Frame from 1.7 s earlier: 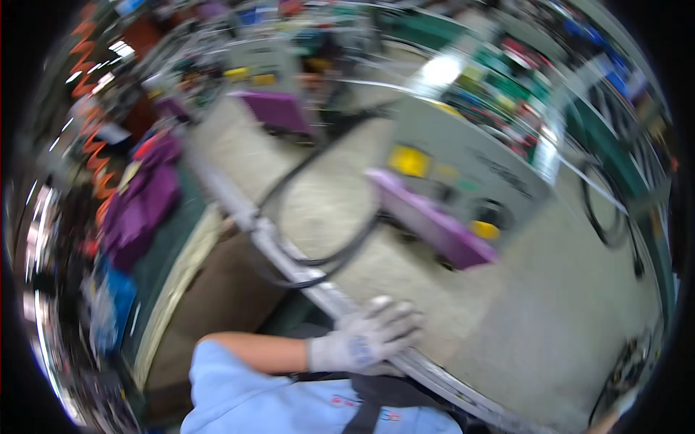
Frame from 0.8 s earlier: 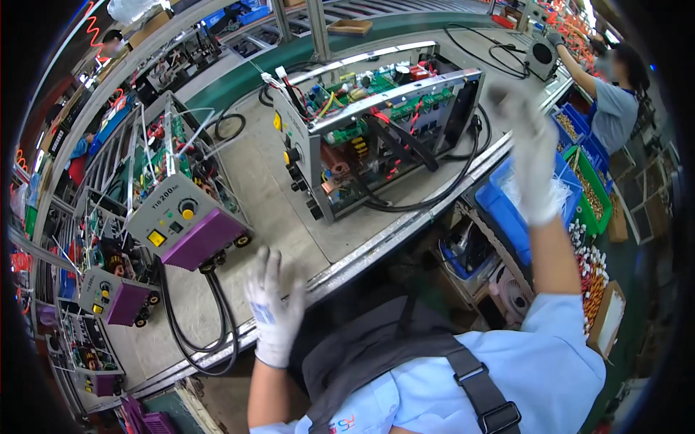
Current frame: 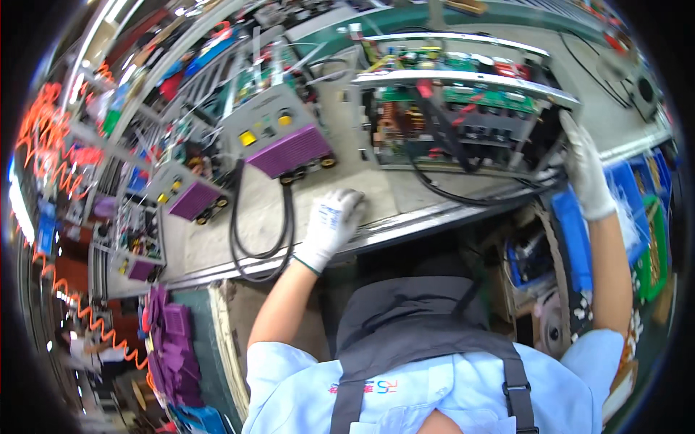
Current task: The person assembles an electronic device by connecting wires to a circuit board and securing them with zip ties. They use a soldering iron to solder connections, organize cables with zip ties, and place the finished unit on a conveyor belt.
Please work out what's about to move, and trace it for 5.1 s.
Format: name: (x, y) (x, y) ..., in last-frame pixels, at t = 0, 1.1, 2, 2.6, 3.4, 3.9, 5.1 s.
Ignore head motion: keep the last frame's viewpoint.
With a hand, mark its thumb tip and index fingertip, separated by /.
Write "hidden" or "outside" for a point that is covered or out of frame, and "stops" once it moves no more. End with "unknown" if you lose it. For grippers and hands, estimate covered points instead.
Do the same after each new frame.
open welder chassis with green circuit board: (462, 109) (452, 168) stops
left hand: (356, 201)/(354, 192) (296, 178)/(295, 175) (376, 108)/(384, 102) (366, 165)/(372, 161) (358, 180)/(366, 170) (366, 141)/(370, 131) (377, 130)/(378, 120)
right hand: (564, 137)/(554, 111) (562, 139)/(576, 120) (389, 97)/(384, 87) (415, 211)/(414, 197) (342, 148)/(342, 128) (376, 113)/(377, 107) (384, 209)/(368, 189)

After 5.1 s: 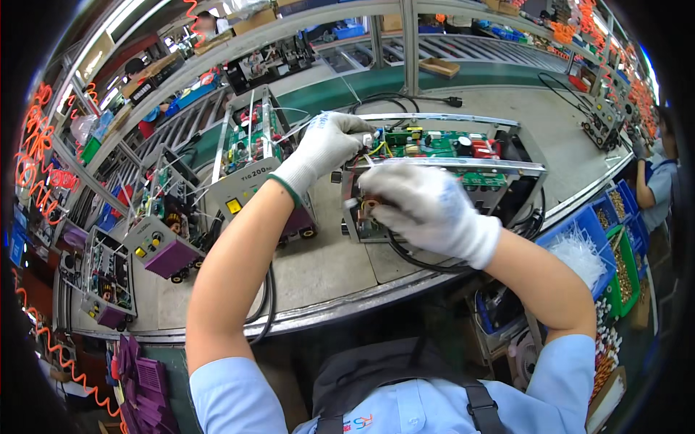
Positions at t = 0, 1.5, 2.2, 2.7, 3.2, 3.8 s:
left hand: (371, 138)/(371, 131) (357, 175)/(349, 174) (358, 173)/(351, 172) (348, 173)/(349, 171) (356, 175)/(350, 172) (352, 178)/(350, 176)
right hand: (387, 205)/(374, 180) (426, 161)/(419, 147) (428, 148)/(425, 139) unknown

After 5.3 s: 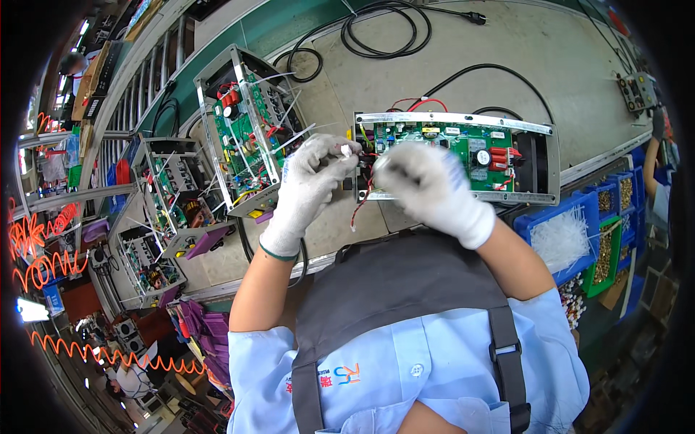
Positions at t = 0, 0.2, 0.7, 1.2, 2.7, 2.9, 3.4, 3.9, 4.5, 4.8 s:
left hand: (353, 161)/(355, 155) (361, 197)/(368, 185) (377, 156)/(379, 145) (373, 145)/(373, 139) (368, 159)/(367, 150) (368, 158)/(365, 152) (328, 167)/(336, 144) (383, 158)/(384, 148) (379, 172)/(379, 162) (379, 172)/(374, 163)
right hand: (385, 180)/(388, 170) (410, 124)/(409, 132) (395, 144)/(389, 140) (400, 145)/(398, 130) (393, 116)/(406, 117) (391, 117)/(409, 124) (394, 104)/(396, 94) (394, 159)/(390, 146) (421, 198)/(425, 186) (414, 204)/(417, 198)

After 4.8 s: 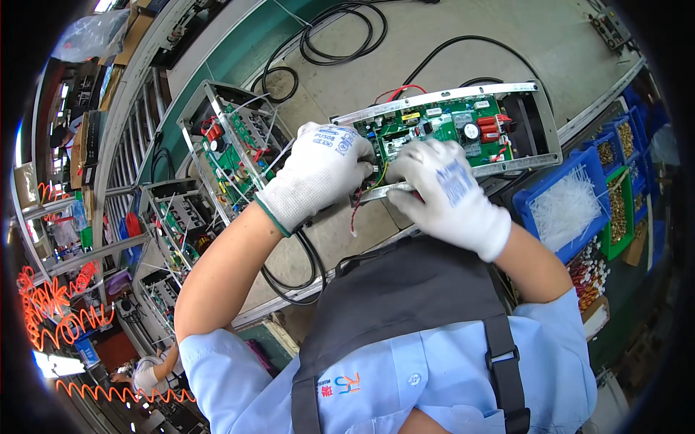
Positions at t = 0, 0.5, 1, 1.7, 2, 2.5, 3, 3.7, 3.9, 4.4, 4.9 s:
left hand: (365, 174)/(359, 167) (354, 188)/(349, 180) (356, 188)/(348, 185) (362, 185)/(357, 182) (342, 179)/(348, 166) (350, 180)/(347, 166) (366, 184)/(366, 168) (404, 252)/(411, 239) (396, 215)/(409, 200) (393, 205)/(400, 183) (367, 179)/(366, 164)
right hand: (404, 199)/(405, 191) (387, 238)/(367, 218) (396, 229)/(370, 226) (407, 236)/(374, 208) (427, 236)/(403, 221) (404, 176)/(397, 164) (399, 161)/(391, 144) (351, 207)/(344, 195) (348, 129)/(348, 128) (406, 156)/(388, 137) (387, 168)/(387, 167)

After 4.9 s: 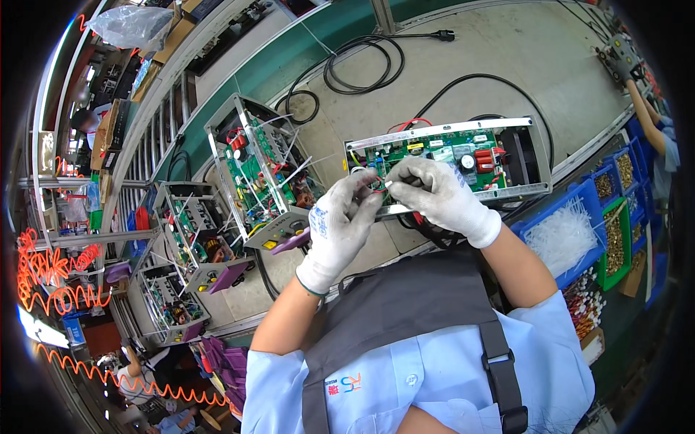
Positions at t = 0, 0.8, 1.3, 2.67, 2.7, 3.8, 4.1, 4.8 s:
left hand: (373, 200)/(373, 187) (363, 173)/(359, 164) (362, 173)/(355, 165) (362, 169)/(353, 168) (362, 168)/(353, 168) (380, 228)/(373, 221) (382, 231)/(388, 225) (397, 209)/(392, 208)
right hand: (391, 190)/(392, 190) (376, 250)/(370, 237) (376, 252)/(365, 237) (396, 243)/(365, 228) (396, 243)/(365, 228) (388, 216)/(380, 212) (389, 188)/(376, 187) (390, 192)/(380, 189)

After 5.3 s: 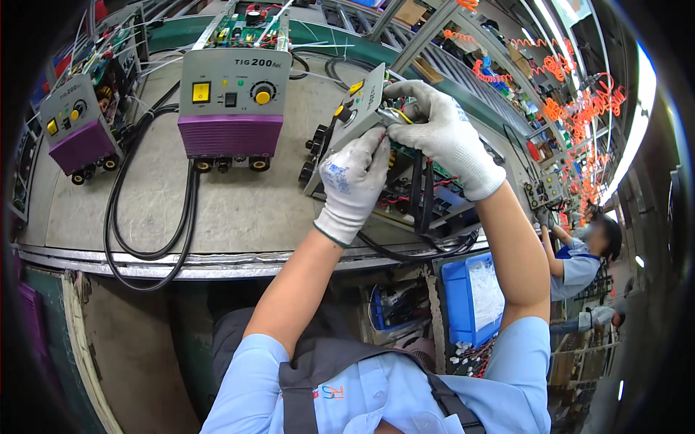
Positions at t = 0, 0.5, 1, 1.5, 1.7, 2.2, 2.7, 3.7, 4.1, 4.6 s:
black-sleeved wire with red tip: hidden hidden hidden hidden hidden (366, 217) (365, 208) (350, 156) (350, 153) hidden
left hand: (385, 142)/(382, 131) (390, 160)/(390, 150) (380, 163)/(379, 130) (380, 163)/(378, 135) (376, 161)/(372, 136) (366, 202)/(357, 205) (373, 201)/(371, 208) (362, 174)/(365, 164) (362, 171)/(361, 159) (319, 173)/(314, 153)
right hand: (396, 129)/(390, 98) (393, 134)/(396, 97) (392, 137)/(394, 100) (388, 135)/(398, 100) (384, 134)/(395, 96) (378, 234)/(389, 210) (370, 259)/(361, 264) (414, 254)/(381, 260) (419, 274)/(392, 276) (501, 240)/(499, 225)

